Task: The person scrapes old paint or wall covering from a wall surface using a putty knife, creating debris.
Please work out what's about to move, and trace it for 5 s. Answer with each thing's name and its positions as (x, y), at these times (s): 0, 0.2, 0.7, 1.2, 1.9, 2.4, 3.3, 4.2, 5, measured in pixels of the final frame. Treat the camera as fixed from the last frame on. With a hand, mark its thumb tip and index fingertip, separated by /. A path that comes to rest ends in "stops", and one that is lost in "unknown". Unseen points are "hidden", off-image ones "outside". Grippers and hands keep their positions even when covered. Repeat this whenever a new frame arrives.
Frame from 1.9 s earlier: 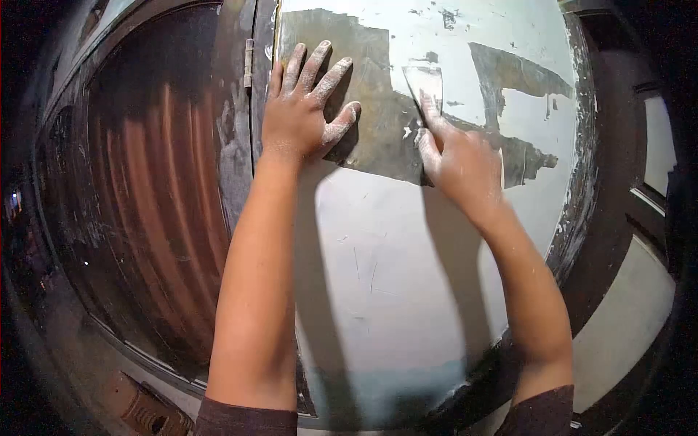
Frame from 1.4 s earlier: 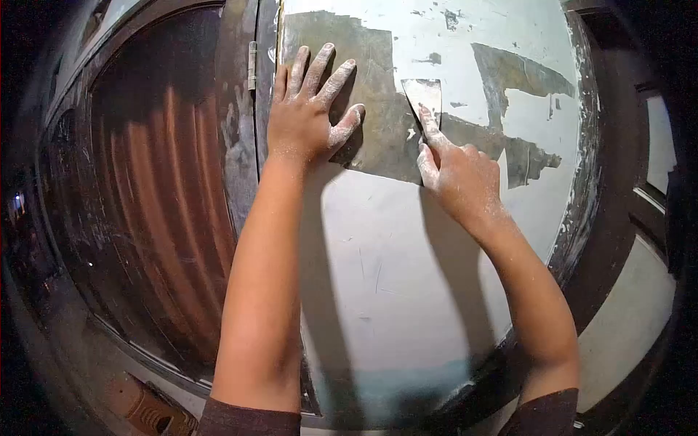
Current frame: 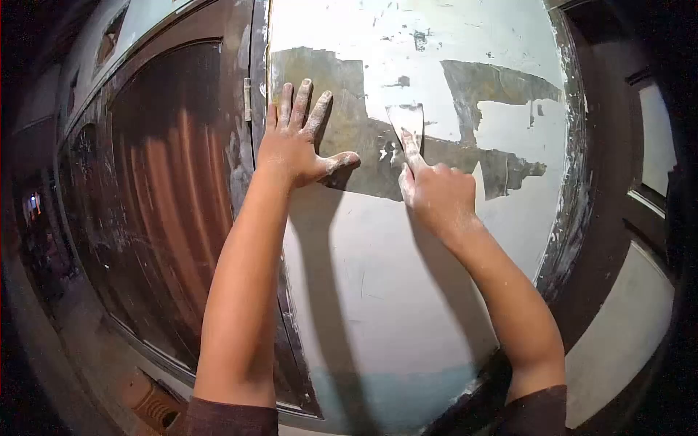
putty knife with metal blade and yellow handle: (410, 134) (402, 98) (421, 110) (444, 100) (449, 137) (449, 127) (448, 124) (442, 107) (453, 142)
right hand: (407, 173)/(409, 149) (403, 131)/(406, 116) (426, 146)/(424, 118) (447, 133)/(445, 100) (457, 174)/(451, 134) (456, 165)/(453, 126) (457, 158)/(452, 126) (455, 147)/(445, 108) (461, 184)/(454, 142)

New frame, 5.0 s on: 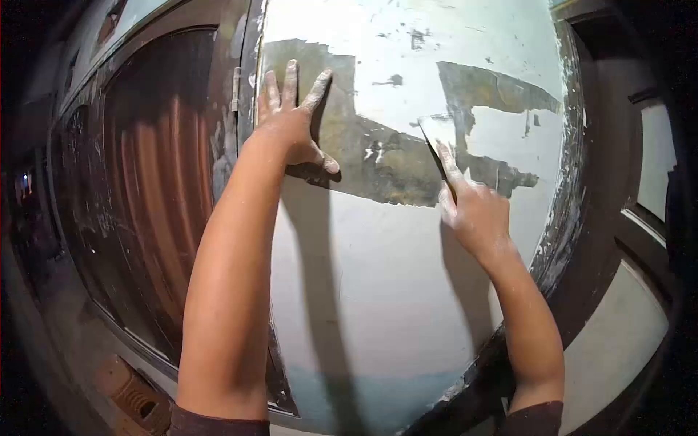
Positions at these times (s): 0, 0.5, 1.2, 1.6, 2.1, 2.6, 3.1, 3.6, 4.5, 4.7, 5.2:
putty knife with metal blade and yellow handle: (443, 146) (444, 150) (430, 108) (429, 131) (426, 116) (425, 100) (434, 98) (427, 98) (430, 117) (429, 117) (429, 141)
right hand: (448, 190)/(444, 146) (450, 195)/(445, 155) (430, 148)/(432, 118) (425, 178)/(429, 136) (426, 159)/(429, 121) (427, 142)/(427, 107) (436, 137)/(440, 123) (433, 134)/(432, 104) (429, 155)/(432, 122) (426, 158)/(431, 118) (429, 187)/(431, 143)

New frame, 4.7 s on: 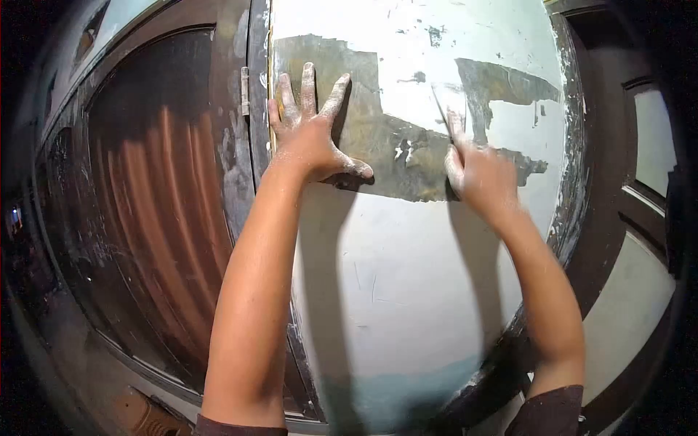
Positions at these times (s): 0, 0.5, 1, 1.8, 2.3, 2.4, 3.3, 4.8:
putty knife with metal blade and yellow handle: (453, 113) (453, 137) (453, 138) (463, 134) (455, 122) (452, 91) (445, 93) (464, 137)
right hand: (453, 154)/(453, 114) (457, 182)/(455, 138) (453, 179)/(452, 142) (468, 170)/(465, 135) (464, 155)/(461, 131) (463, 120)/(460, 102) (454, 133)/(449, 108) (470, 175)/(469, 144)

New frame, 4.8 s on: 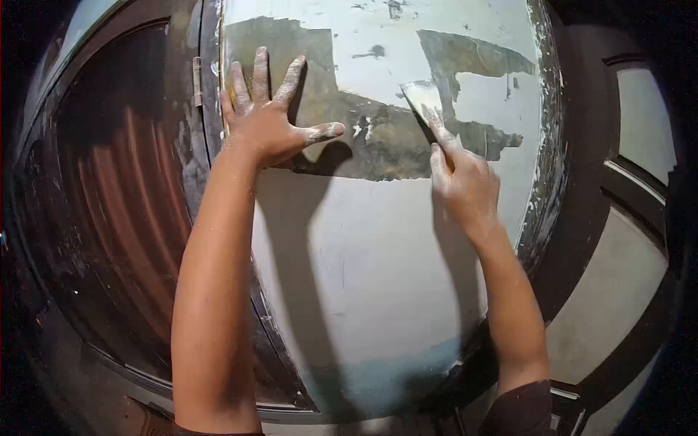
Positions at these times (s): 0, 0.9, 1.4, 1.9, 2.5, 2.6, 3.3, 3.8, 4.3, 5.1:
putty knife with metal blade and yellow handle: (429, 110) (431, 89) (425, 57) (422, 66) (408, 124) (404, 114) (395, 113) (385, 112) (367, 91) (367, 107)
right hand: (437, 151)/(435, 117) (444, 131)/(438, 103) (431, 95)/(427, 67) (432, 104)/(429, 78) (415, 171)/(410, 132) (416, 160)/(408, 122) (407, 159)/(399, 125) (396, 160)/(391, 125) (377, 142)/(374, 107) (368, 154)/(369, 114)

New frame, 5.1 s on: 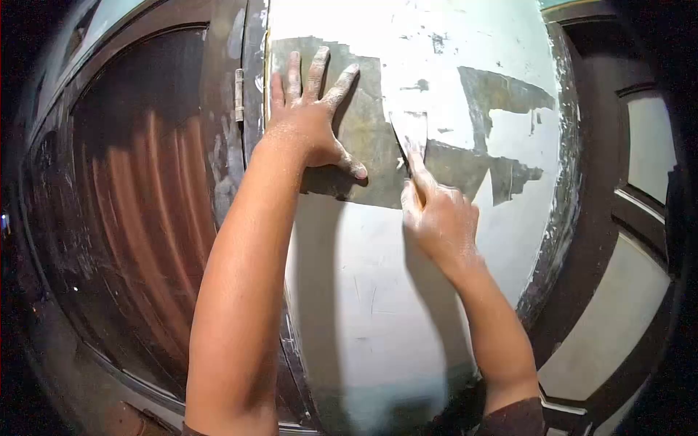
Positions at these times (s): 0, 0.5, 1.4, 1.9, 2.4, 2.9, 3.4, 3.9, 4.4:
putty knife with metal blade and yellow handle: (411, 141) (414, 130) (451, 110) (457, 104) (465, 132) (463, 143) (469, 154) (469, 156) (471, 141)
left hand: (355, 178)/(351, 70) (360, 183)/(353, 74) (375, 200)/(344, 98) (381, 204)/(334, 107) (384, 207)/(329, 108) (383, 206)/(330, 110) (386, 205)/(336, 111) (368, 186)/(355, 88) (372, 191)/(355, 89)
right hand: (410, 186)/(412, 147) (409, 175)/(414, 137) (452, 145)/(448, 114) (462, 140)/(453, 100) (474, 172)/(464, 142) (470, 178)/(463, 147) (471, 189)/(467, 162) (473, 192)/(468, 164) (475, 173)/(471, 145)

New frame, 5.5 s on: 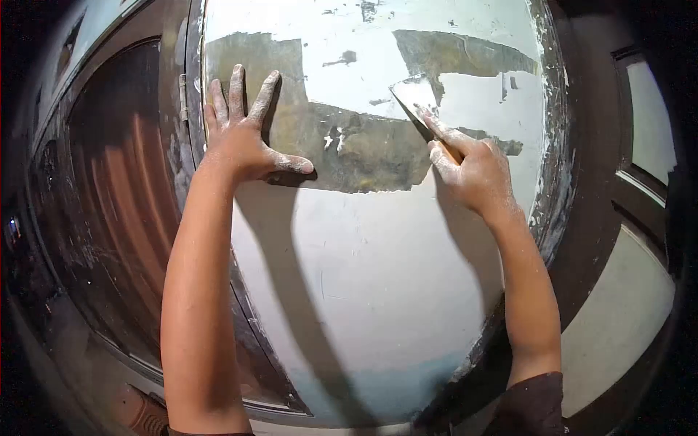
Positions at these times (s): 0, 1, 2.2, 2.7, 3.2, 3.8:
putty knife with metal blade and yellow handle: (422, 108) (423, 120) (402, 109) (408, 130) (399, 126) (378, 113)
right hand: (436, 150)/(429, 119) (439, 162)/(429, 130) (420, 151)/(407, 118) (425, 168)/(409, 136) (420, 162)/(403, 132) (398, 157)/(384, 123)

